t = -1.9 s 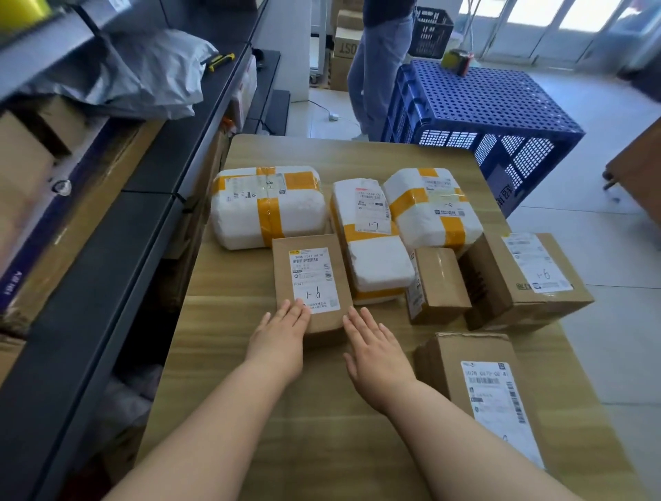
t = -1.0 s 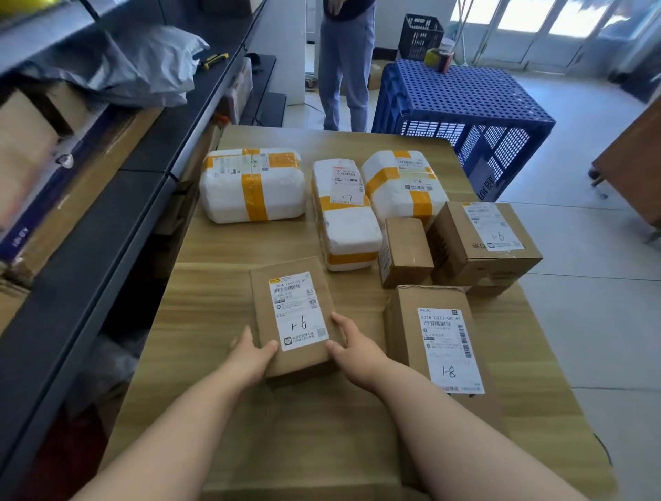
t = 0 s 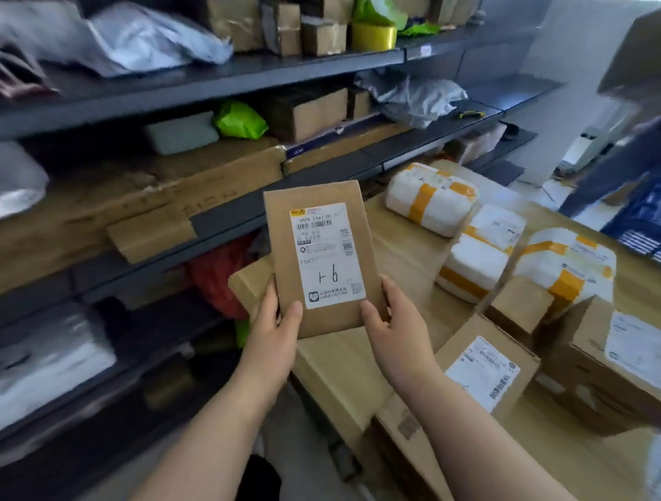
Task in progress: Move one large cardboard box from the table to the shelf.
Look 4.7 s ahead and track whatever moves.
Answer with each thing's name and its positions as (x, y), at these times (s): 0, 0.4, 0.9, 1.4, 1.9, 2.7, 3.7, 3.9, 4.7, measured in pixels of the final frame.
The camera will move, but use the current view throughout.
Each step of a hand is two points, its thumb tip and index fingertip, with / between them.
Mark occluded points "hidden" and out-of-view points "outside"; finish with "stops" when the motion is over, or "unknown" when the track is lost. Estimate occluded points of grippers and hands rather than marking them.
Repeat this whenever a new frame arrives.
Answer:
flat cardboard box labeled 1-6: (323, 258) (7, 368) hidden hidden hidden hidden hidden hidden hidden
left hand: (299, 294)/(287, 262) outside unknown
right hand: (361, 300)/(362, 276) (89, 416)/(111, 342) unknown

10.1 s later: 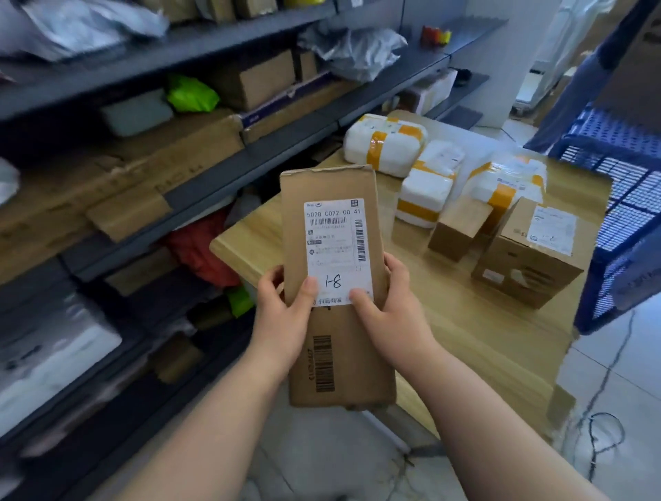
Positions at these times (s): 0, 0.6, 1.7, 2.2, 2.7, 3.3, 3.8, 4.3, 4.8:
long cardboard box labeled 1-8: (336, 286) outside hidden hidden hidden hidden hidden hidden hidden
left hand: (313, 276)/(287, 264) outside unknown
right hand: (353, 286)/(380, 247) outside unknown

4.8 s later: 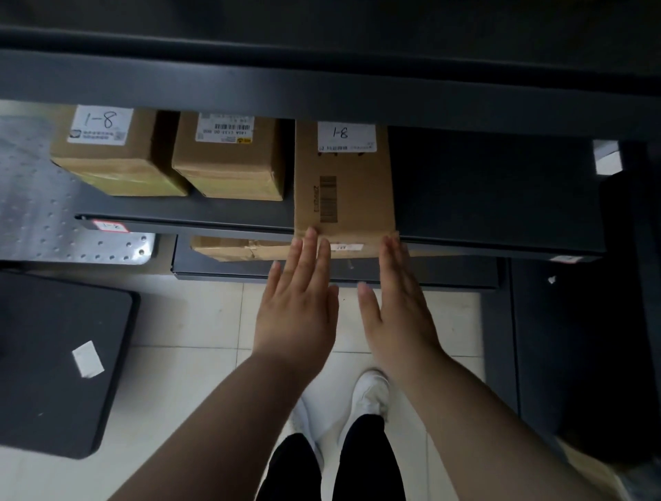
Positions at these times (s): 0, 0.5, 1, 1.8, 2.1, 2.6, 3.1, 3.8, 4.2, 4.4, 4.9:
long cardboard box labeled 1-8: (344, 186) (339, 171) (335, 176) stops
left hand: (333, 285)/(321, 236) (323, 246)/(311, 196) (299, 339)/(306, 260) unknown
right hand: (359, 278)/(388, 229) (354, 243)/(373, 196) (421, 345)/(468, 255) unknown

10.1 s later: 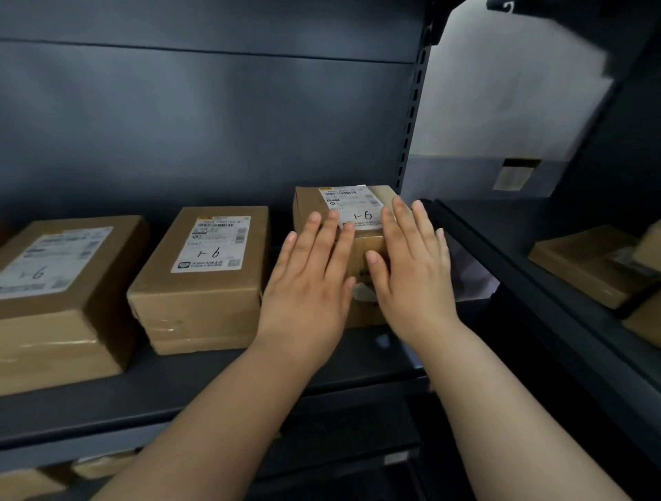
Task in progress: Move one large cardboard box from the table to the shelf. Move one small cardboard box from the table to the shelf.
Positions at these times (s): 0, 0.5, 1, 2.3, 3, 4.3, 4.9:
left hand: (348, 273)/(338, 222) (364, 281)/(358, 219) outside unknown
right hand: (373, 250)/(386, 207) (394, 285)/(418, 230) outside unknown

